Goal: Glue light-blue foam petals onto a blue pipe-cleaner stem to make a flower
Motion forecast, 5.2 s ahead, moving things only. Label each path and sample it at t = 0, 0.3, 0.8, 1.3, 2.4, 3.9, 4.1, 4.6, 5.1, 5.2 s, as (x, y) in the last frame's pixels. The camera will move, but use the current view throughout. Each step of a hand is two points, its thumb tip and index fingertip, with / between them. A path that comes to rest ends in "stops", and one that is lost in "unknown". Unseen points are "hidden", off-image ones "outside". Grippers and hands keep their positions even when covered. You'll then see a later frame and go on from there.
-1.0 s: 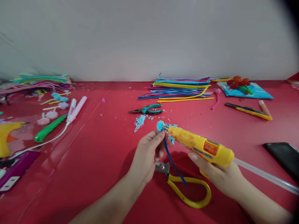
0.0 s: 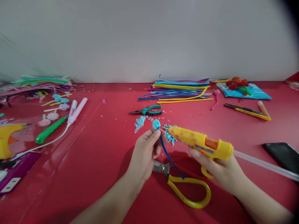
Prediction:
light-blue flower on blue pipe-cleaner stem: (157, 128) (158, 128) (164, 131) (166, 132) (175, 143) (177, 143) stops
yellow hot glue gun with glue stick: (201, 142) (203, 122) (198, 124) stops
left hand: (160, 132)/(164, 137) (161, 132)/(165, 136) (166, 136)/(170, 140) (168, 137)/(172, 142) (177, 147)/(178, 156) (178, 148)/(177, 159) stops
right hand: (192, 151)/(187, 150) (197, 136)/(197, 133) (198, 129)/(207, 135) (178, 136)/(176, 138) (192, 147)/(189, 138) (186, 149)/(184, 142) stops

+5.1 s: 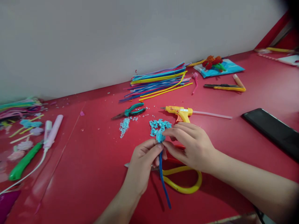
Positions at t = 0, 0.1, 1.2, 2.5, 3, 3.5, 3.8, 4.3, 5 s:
light-blue flower on blue pipe-cleaner stem: (160, 140) (160, 140) (152, 134) (140, 131) (140, 131) (140, 131) (139, 131) (139, 131) (141, 129)
yellow hot glue gun with glue stick: (180, 112) (180, 112) (176, 107) (179, 140) (177, 140) (175, 141) (174, 142) (169, 143) (183, 105)
left hand: (162, 145)/(164, 153) (162, 145)/(165, 154) (156, 140)/(154, 144) (144, 136)/(142, 144) (144, 136)/(141, 144) (144, 136)/(142, 144) (144, 136)/(142, 143) (144, 135)/(141, 142) (145, 134)/(145, 141)
right hand: (167, 143)/(163, 138) (166, 143)/(163, 138) (177, 115)/(181, 116) (175, 149)/(177, 151) (173, 149)/(184, 153) (171, 149)/(183, 154) (171, 149)/(176, 151) (169, 149)/(174, 150) (182, 114)/(186, 119)

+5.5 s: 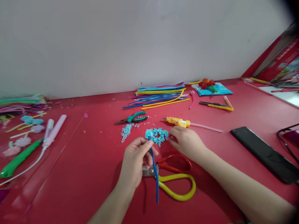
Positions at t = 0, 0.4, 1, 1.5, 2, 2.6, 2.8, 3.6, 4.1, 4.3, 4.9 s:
light-blue flower on blue pipe-cleaner stem: (149, 136) (150, 137) (154, 140) (161, 145) stops
light-blue foam petal: hidden hidden (166, 137) (165, 144) stops
left hand: (152, 141)/(150, 149) (153, 141)/(151, 149) (157, 143)/(154, 150) (163, 150)/(160, 157) stops
right hand: (171, 135)/(173, 136) (168, 139)/(169, 142) (171, 138)/(166, 138) (168, 143)/(168, 144) (169, 144)/(169, 146) (168, 149)/(164, 144) stops

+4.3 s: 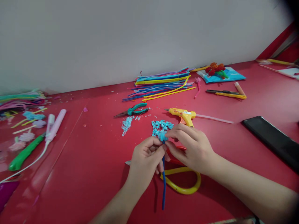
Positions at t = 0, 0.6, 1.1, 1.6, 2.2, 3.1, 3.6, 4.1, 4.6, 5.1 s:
light-blue flower on blue pipe-cleaner stem: (163, 139) (163, 139) (160, 136) (152, 130) (146, 128) (143, 127) stops
yellow hot glue gun with glue stick: (184, 114) (184, 114) (184, 114) (185, 108) (185, 109) (178, 131) stops
left hand: (166, 145)/(164, 151) (165, 145)/(163, 152) (163, 141)/(160, 150) (152, 135)/(154, 141) (149, 133)/(148, 138) (147, 132)/(147, 139) stops
right hand: (170, 143)/(166, 139) (170, 143)/(167, 138) (181, 124)/(187, 126) (184, 116)/(189, 119) (184, 130)/(182, 128) (177, 141)/(177, 149) (176, 139)/(183, 150) (175, 139)/(181, 150) (175, 140)/(178, 150) (173, 141)/(168, 141)

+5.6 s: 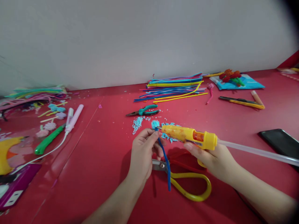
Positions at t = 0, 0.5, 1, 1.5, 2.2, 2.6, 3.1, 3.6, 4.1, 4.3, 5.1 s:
light-blue flower on blue pipe-cleaner stem: (156, 127) (154, 127) (157, 128) (162, 131) (167, 131) (171, 135) (172, 135) (174, 140) stops
yellow hot glue gun with glue stick: (191, 135) (200, 116) (196, 119) stops
left hand: (159, 132)/(157, 138) (157, 132)/(157, 136) (161, 134)/(161, 139) (164, 136)/(166, 142) (169, 139)/(172, 143) (171, 142)/(176, 145) (173, 142)/(177, 146) (176, 146)/(174, 152) stops
right hand: (184, 144)/(179, 143) (194, 129)/(195, 128) (195, 123)/(202, 126) (177, 138)/(177, 142) (182, 145)/(177, 145) (181, 139)/(180, 142) (180, 142)/(182, 144) (185, 141)/(184, 144) (184, 143)/(181, 138) (181, 146)/(178, 139) (182, 146)/(179, 139)

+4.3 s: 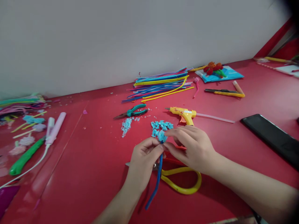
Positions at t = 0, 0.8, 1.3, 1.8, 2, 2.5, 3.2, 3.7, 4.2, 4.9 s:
light-blue flower on blue pipe-cleaner stem: (163, 139) (162, 138) (162, 139) (162, 138) (162, 138) (156, 132) (146, 128) (143, 127) (143, 127) (151, 130)
yellow hot glue gun with glue stick: (185, 114) (185, 114) (185, 114) (185, 114) (185, 114) (184, 114) (184, 109) (180, 128) (179, 129) (184, 118)
left hand: (164, 145)/(162, 153) (165, 145)/(162, 153) (164, 147)/(163, 153) (164, 147)/(163, 154) (163, 145)/(162, 152) (156, 138)/(160, 141) (148, 133)/(150, 136) (145, 133)/(148, 136) (146, 133)/(148, 137) (154, 139)/(155, 139)
right hand: (169, 144)/(165, 137) (169, 144)/(166, 137) (169, 144)/(166, 138) (169, 143)/(166, 137) (169, 144)/(166, 136) (183, 120)/(193, 124) (182, 129)/(177, 122) (175, 140)/(176, 145) (174, 141)/(177, 149) (183, 124)/(170, 127)

